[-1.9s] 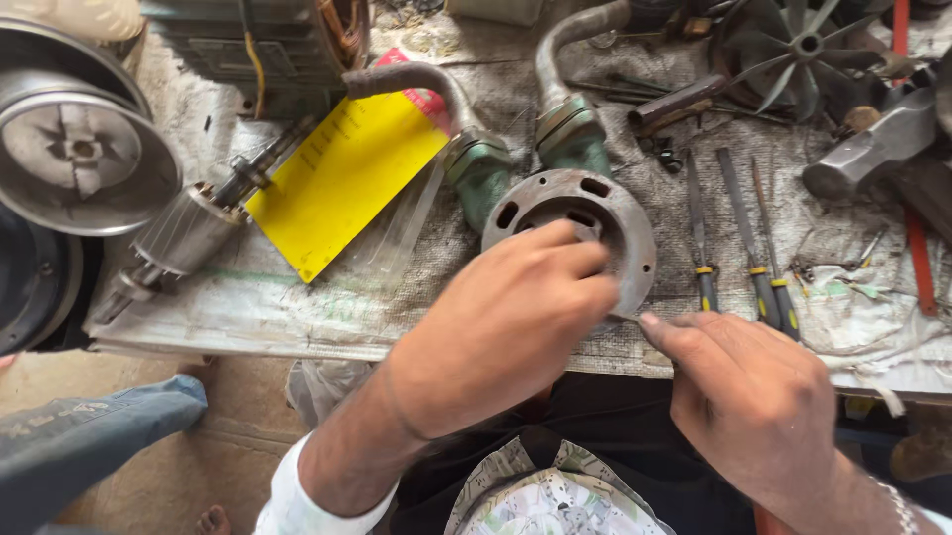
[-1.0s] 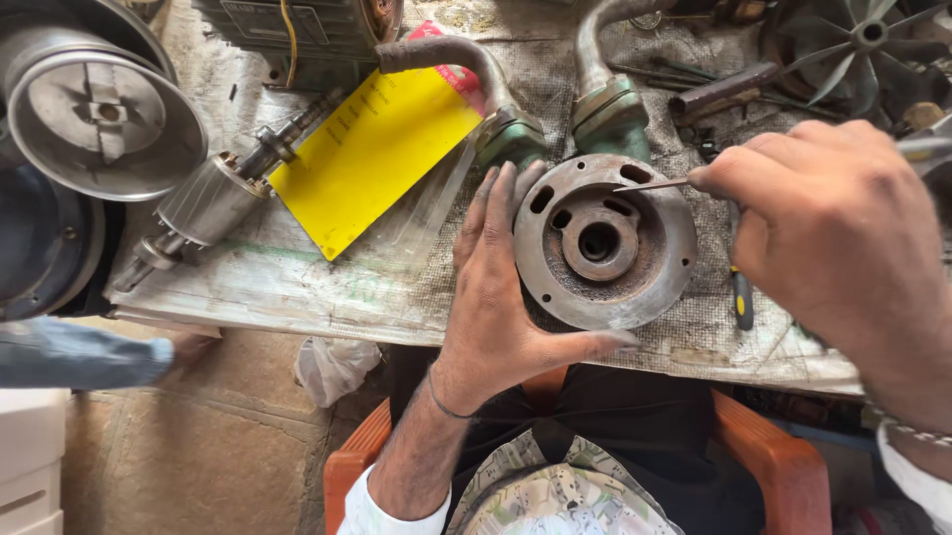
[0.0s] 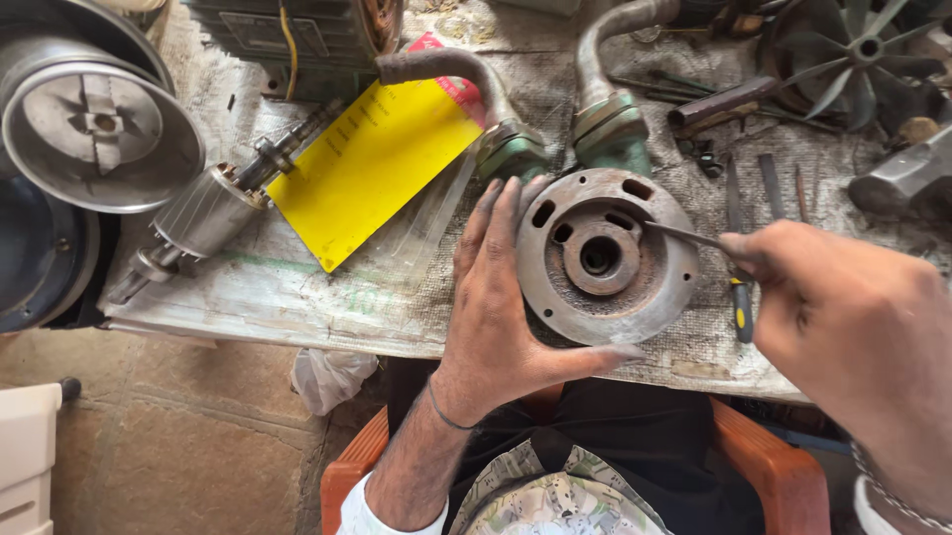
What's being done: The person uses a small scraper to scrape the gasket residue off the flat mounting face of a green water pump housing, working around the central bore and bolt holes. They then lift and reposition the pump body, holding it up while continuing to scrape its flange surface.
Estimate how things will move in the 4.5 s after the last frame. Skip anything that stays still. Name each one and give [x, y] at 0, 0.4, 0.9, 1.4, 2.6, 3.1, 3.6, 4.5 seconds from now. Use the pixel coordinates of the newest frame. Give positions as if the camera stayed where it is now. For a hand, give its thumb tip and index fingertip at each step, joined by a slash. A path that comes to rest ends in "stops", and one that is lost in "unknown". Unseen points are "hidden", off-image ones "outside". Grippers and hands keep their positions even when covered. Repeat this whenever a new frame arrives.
green pump housing with bent pipes: [583, 201] [575, 203] [561, 192] [548, 177] [598, 189] stops
dark needle file scraper with black and yellow handle: [714, 242] [694, 293] [701, 295] [821, 212] [854, 225] stops
pointed needle file with black and yellow handle: [736, 250] [736, 250] [736, 250] [736, 250] [736, 250] [720, 254] [714, 243] [701, 253]
thin rusty file with black and yellow handle: [800, 196] [800, 196] [800, 196] [800, 196] [800, 196] [800, 196] [800, 196] [821, 253]
left hand: [624, 361]/[509, 187] [529, 158]/[443, 113] [470, 33]/[476, 56] outside [546, 44]/[476, 35] [551, 48]/[470, 52] [577, 64]/[500, 74] [547, 70]/[465, 51]
right hand: [770, 271]/[736, 243] [651, 295]/[671, 229] [616, 307]/[641, 215] [777, 230]/[810, 165] [710, 292]/[738, 253] [687, 295]/[722, 254] [689, 282]/[715, 239] [812, 265]/[823, 241]

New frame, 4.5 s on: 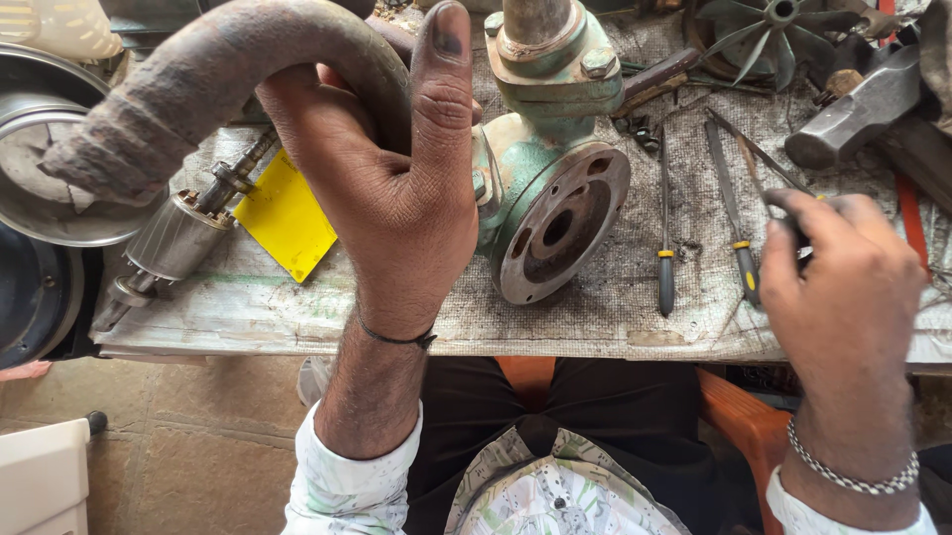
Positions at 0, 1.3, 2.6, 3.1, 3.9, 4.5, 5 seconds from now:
green pump housing with bent pipes: [533, 178] [550, 179] [546, 132] [475, 188] [466, 218] [460, 207] [500, 167]
flat file with black and yellow handle: [733, 217] [686, 244] hidden hidden hidden hidden hidden
left hand: [450, 69]/[374, 60] [499, 56]/[416, 61] [521, 162]/[477, 158] [347, 245]/[312, 237] [323, 325]/[314, 313] [351, 288]/[339, 292] [427, 220]/[384, 231]
right hand: [774, 226]/[783, 201] [721, 303]/[702, 250] [663, 261]/[616, 198] [679, 266]/[617, 191] [582, 307]/[545, 238] [588, 306]/[542, 235] [604, 297]/[563, 229]

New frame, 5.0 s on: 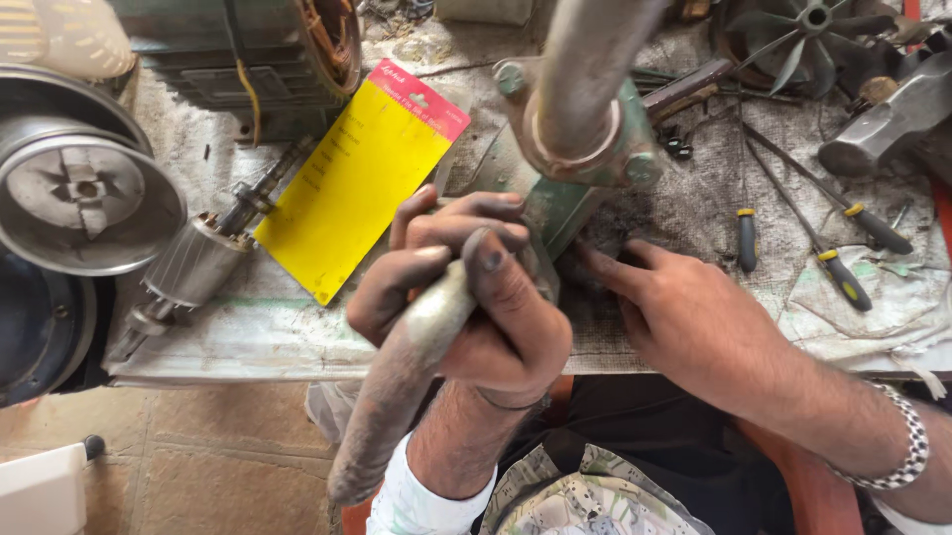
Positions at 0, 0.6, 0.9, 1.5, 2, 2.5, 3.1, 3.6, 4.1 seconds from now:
green pump housing with bent pipes: [553, 186] [570, 158] [561, 156] [513, 199] [499, 214] [497, 222] [501, 219] [504, 215] [491, 221]
left hand: [477, 243]/[431, 255] [535, 193]/[485, 196] [501, 194]/[439, 208] [392, 271]/[372, 282] [376, 307]/[361, 303] [397, 354]/[354, 319] [455, 375]/[361, 330] [477, 328]/[327, 306] [423, 313]/[329, 306]
right hand: [629, 308]/[585, 240] [633, 292]/[592, 229] [628, 286]/[582, 225] [617, 321]/[565, 243] [630, 335]/[567, 254] [628, 341]/[573, 254] [622, 348]/[569, 261] [600, 347]/[568, 278] [595, 351]/[556, 272]

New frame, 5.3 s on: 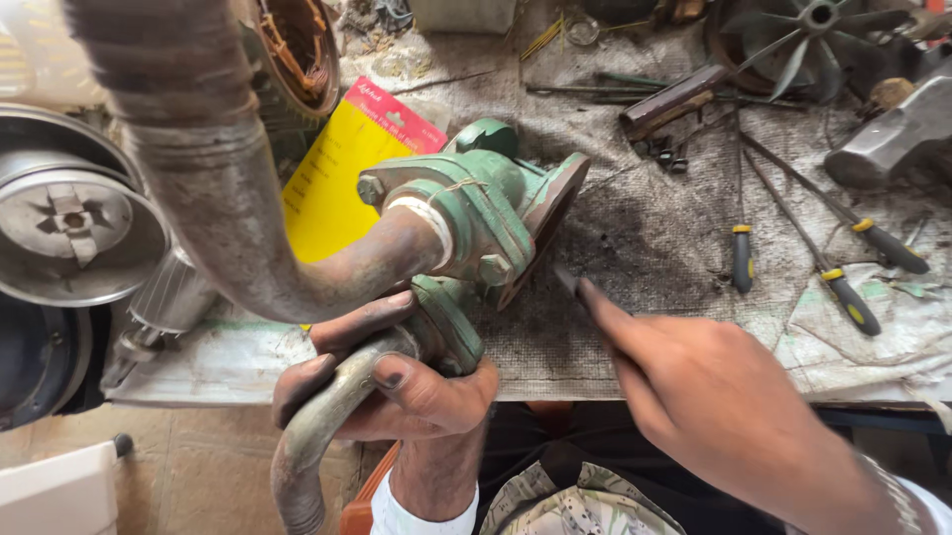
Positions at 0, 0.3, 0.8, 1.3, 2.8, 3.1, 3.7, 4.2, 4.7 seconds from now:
green pump housing with bent pipes: [469, 245] [470, 246] [465, 246] [473, 232] [515, 214] [509, 240] [474, 309] [463, 317] [466, 321]
flat file with black and yellow handle: [573, 284] [535, 296] hidden hidden hidden hidden hidden hidden hidden
left hand: [396, 345]/[302, 349] [395, 354]/[317, 347] [383, 355]/[316, 351] [382, 313]/[306, 313] [552, 274]/[474, 270] [548, 285]/[495, 293] [538, 357]/[424, 454] [453, 369]/[484, 352] [509, 382]/[460, 347]
right hand: [616, 364]/[586, 288] [582, 365]/[543, 296] [583, 360]/[542, 273] [595, 340]/[555, 252] [656, 313]/[606, 233] [649, 305]/[589, 231] [641, 345]/[559, 275] [630, 352]/[555, 280] [632, 351]/[542, 281]

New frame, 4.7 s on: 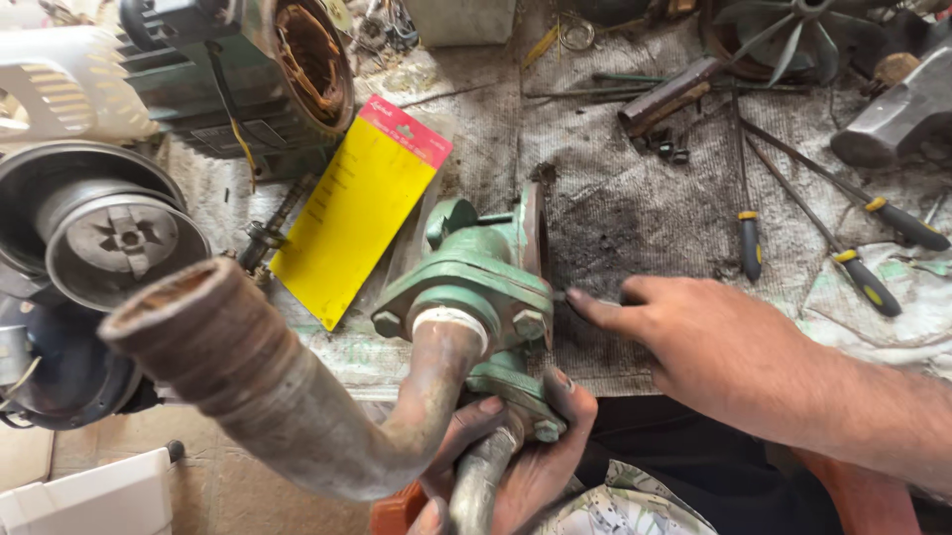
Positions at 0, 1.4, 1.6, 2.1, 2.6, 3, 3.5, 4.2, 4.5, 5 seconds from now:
green pump housing with bent pipes: [483, 320] [482, 223] [472, 258] [474, 186] [468, 242] [469, 226] [469, 163] [475, 160] [480, 170] [478, 169]
left hand: [527, 378]/[479, 345] [522, 282]/[434, 282] [516, 303]/[388, 304] [474, 206]/[368, 169] [497, 317]/[424, 272] [495, 282]/[416, 260] [597, 142]/[444, 36] [537, 185]/[390, 138] [558, 204]/[422, 148] [535, 181]/[402, 146]
right hand: [651, 345]/[556, 277] [623, 340]/[558, 280] [611, 364]/[544, 307] [623, 364]/[539, 312] [643, 390]/[573, 341] [627, 367]/[557, 312] [638, 347]/[563, 290] [639, 357]/[558, 302] [658, 377]/[583, 330] [633, 366]/[552, 311]

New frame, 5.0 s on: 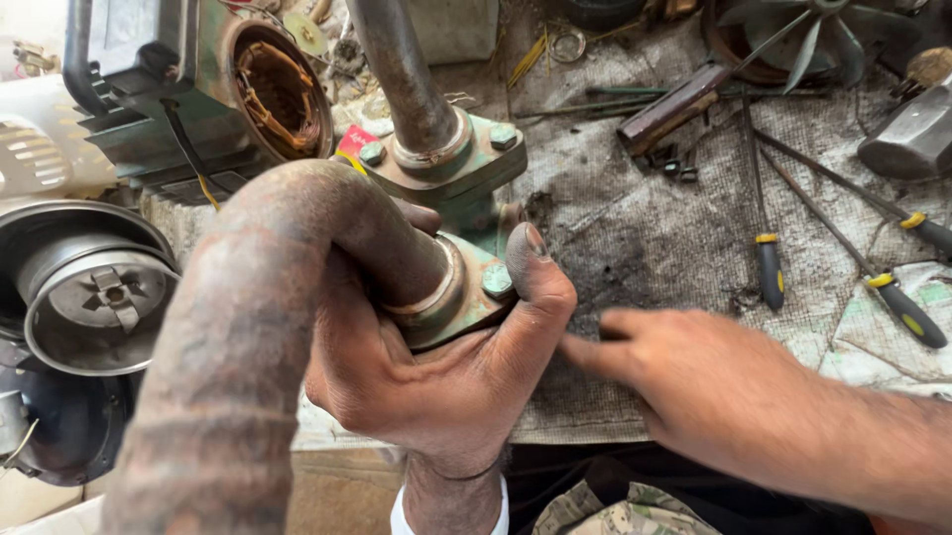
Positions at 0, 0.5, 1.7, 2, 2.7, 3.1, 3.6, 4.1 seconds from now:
green pump housing with bent pipes: [461, 223] [456, 234] [434, 292] [406, 321] [405, 323] [402, 320] [405, 302] [428, 302]
flat file with black and yellow handle: hidden hidden [527, 304] [547, 307] [519, 340] [526, 325] [559, 241] [564, 333]
left hand: [525, 232]/[376, 204] [393, 292]/[385, 219] [304, 329]/[253, 285] [258, 378]/[228, 354] [272, 363]/[263, 339] [260, 353]/[247, 328] [267, 295]/[246, 275] [331, 149]/[334, 120]
right hand: [648, 389]/[560, 332] [644, 373]/[563, 310] [614, 362]/[533, 298] [622, 368]/[542, 306] [621, 365]/[526, 315] [620, 366]/[526, 305] [606, 273]/[533, 227] [642, 371]/[548, 325]

